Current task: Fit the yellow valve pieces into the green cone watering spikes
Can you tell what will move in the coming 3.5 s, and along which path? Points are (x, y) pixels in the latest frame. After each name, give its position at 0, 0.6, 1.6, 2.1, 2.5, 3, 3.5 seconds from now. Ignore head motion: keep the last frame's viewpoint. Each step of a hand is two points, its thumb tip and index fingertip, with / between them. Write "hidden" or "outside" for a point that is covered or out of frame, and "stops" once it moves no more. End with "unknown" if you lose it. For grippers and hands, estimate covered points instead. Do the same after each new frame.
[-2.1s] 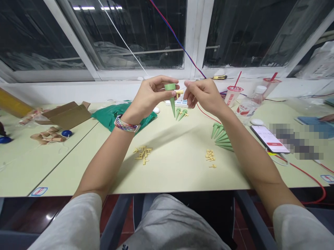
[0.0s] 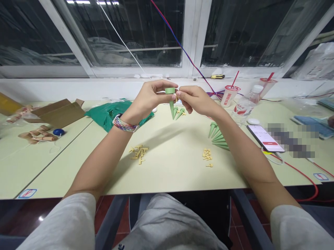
green cone watering spike: (171, 101) (187, 118) (181, 116) stops
small yellow valve piece: (176, 97) (190, 116) (186, 117) stops
green cone watering spike: (212, 128) (212, 128) (212, 128) (211, 129) (169, 120) (140, 89) (147, 92)
left hand: (179, 98)/(178, 88) (171, 100)/(174, 95) (169, 97)/(170, 93) (170, 98)/(171, 95) (178, 114)/(182, 105) (150, 84)/(151, 78) (154, 87)/(158, 80)
right hand: (172, 92)/(182, 104) (190, 117)/(193, 121) (199, 117)/(200, 117) (212, 126)/(213, 124) (177, 111)/(182, 111) (160, 139)/(153, 142) (156, 148)/(157, 150)

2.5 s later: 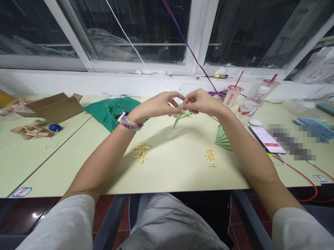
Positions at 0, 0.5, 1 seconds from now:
green cone watering spike: (178, 118) (148, 84) (156, 88)
left hand: (184, 113)/(187, 103) (156, 80)/(157, 74) (161, 83)/(164, 76)
right hand: (181, 110)/(186, 110) (162, 137)/(156, 141) (158, 147)/(159, 148)

